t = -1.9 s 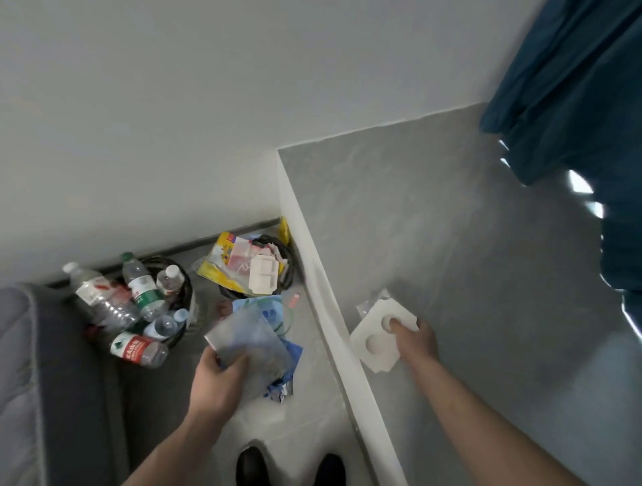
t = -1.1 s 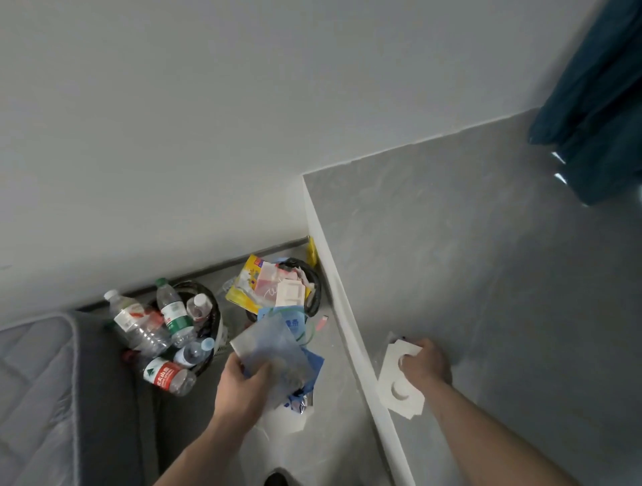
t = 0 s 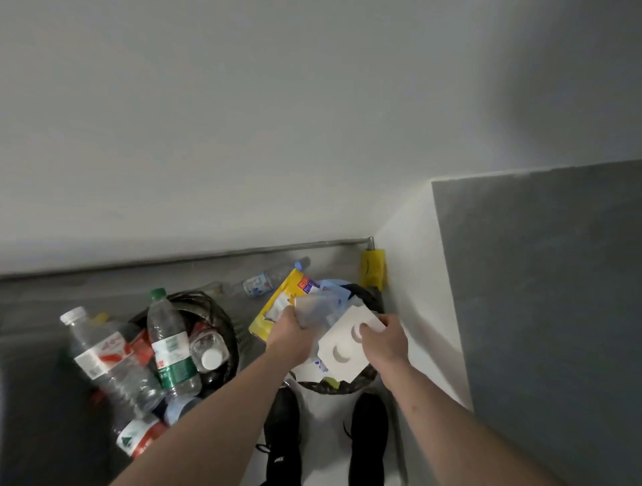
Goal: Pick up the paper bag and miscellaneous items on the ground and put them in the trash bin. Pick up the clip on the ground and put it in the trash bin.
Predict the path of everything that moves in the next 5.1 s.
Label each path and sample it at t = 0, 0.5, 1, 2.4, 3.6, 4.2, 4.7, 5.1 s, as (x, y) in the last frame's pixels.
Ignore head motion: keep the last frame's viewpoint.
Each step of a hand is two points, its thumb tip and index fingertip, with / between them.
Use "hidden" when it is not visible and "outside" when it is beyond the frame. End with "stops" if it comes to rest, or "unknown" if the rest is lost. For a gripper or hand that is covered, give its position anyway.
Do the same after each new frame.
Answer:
white cardboard insert with two holes: (348, 343) (332, 336) (333, 334) (326, 359) stops
bunch of translucent and blue wrappers: (320, 311) (307, 308) (325, 307) (311, 319) stops
yellow WAITU pouch: (372, 269) (372, 269) (372, 269) (364, 260) (354, 332) stops
crumpled pink wrapper: (276, 351) (276, 351) (276, 351) (276, 351) (276, 351) (276, 351) (276, 351) (268, 361)
small purple wrapper: hidden hidden hidden hidden (163, 443) (163, 443) (188, 440) (200, 471)
clear plastic film: hidden hidden hidden hidden outside outside (259, 412) (257, 402)
left hand: (304, 328)/(300, 320) (302, 373)/(318, 330) (315, 358)/(322, 323) (295, 413)/(306, 369) outside (188, 458)/(182, 442) (197, 456)/(191, 440) unknown
right hand: (367, 326)/(373, 319) (334, 369)/(333, 332) (334, 354)/(339, 323) (378, 305)/(382, 280) outside outside (272, 396)/(283, 369) (269, 376)/(271, 366)

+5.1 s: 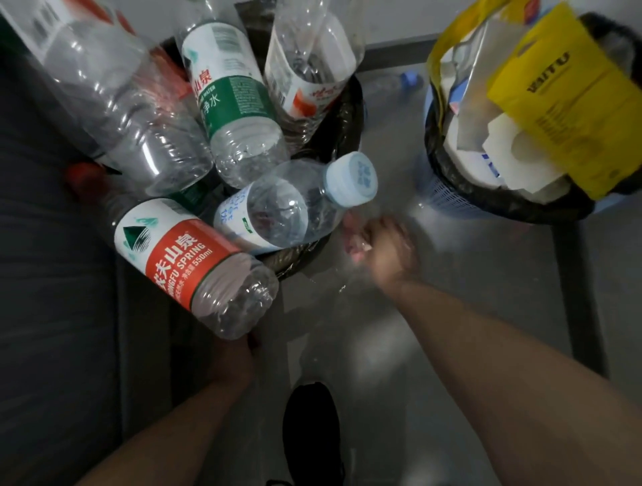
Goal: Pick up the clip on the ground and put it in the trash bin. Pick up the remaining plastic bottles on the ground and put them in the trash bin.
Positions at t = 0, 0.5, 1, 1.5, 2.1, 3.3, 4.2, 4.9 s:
yellow WAITU pouch: (572, 100) (572, 100) (572, 100) (529, 102) (549, 87) (558, 80) stops
crumpled pink wrapper: (359, 230) (628, 336) outside (521, 121) (550, 70) (614, 37) stops
small purple wrapper: (278, 353) (459, 463) outside (563, 8) (496, 75) (505, 85) hidden hidden
clear plastic film: (359, 269) outside outside (599, 62) (614, 25) (613, 68) stops
pink clip: (357, 248) (357, 248) (357, 248) (357, 248) (357, 248) (494, 259) (568, 56) (568, 56)
right hand: (363, 250)/(366, 236) (624, 354)/(641, 385) outside (542, 144)/(541, 102) (563, 123)/(601, 30) (520, 336)/(487, 280) outside outside

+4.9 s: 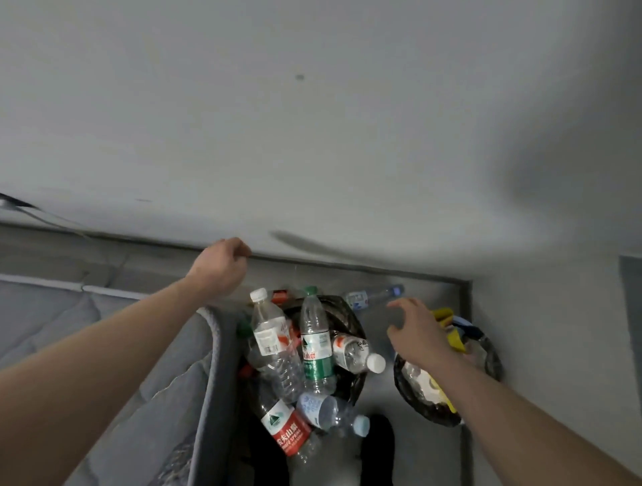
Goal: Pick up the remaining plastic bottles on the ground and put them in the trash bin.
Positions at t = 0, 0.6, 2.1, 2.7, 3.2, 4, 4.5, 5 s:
blue-capped bottle with blue label: (367, 298) (367, 298) (391, 380) (374, 406) (325, 376) (309, 359) (313, 349) (317, 355)
yellow-capped bottle with red label: (282, 297) (282, 297) (244, 360) (251, 468) (263, 407) (250, 431) (250, 431) (257, 419)
red-capped bottle with red and white label: (286, 426) (286, 426) (286, 426) (286, 426) (286, 426) (286, 426) (270, 423) (260, 400)
left hand: (239, 262)/(247, 256) (251, 287)/(261, 283) (201, 403)/(204, 399) (234, 376)/(233, 383) (255, 340)/(245, 346) (258, 426)/(235, 395) (299, 437)/(273, 421) (287, 409)/(231, 383)
right hand: (391, 326)/(388, 306) (371, 310)/(371, 287) (401, 438)/(426, 412) (364, 391)/(398, 346) (300, 344)/(317, 322) (302, 367)/(318, 323) (298, 382)/(328, 340) (303, 386)/(328, 352)

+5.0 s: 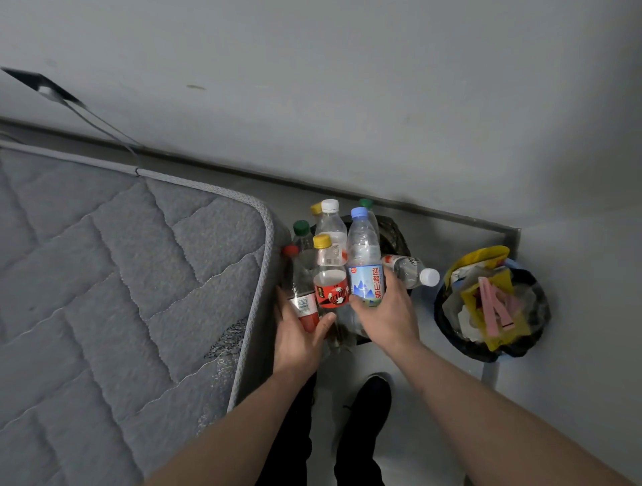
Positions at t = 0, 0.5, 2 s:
blue-capped bottle with blue label: (365, 269) (372, 261) (369, 252)
yellow-capped bottle with red label: (331, 287) (333, 256) (321, 247)
red-capped bottle with red and white label: (304, 306) (308, 288) (310, 281)
left hand: (333, 313)/(278, 285) (319, 282)/(280, 271) (300, 277)/(278, 257)
right hand: (351, 294)/(378, 266) (352, 285)/(395, 259) (344, 277)/(397, 248)

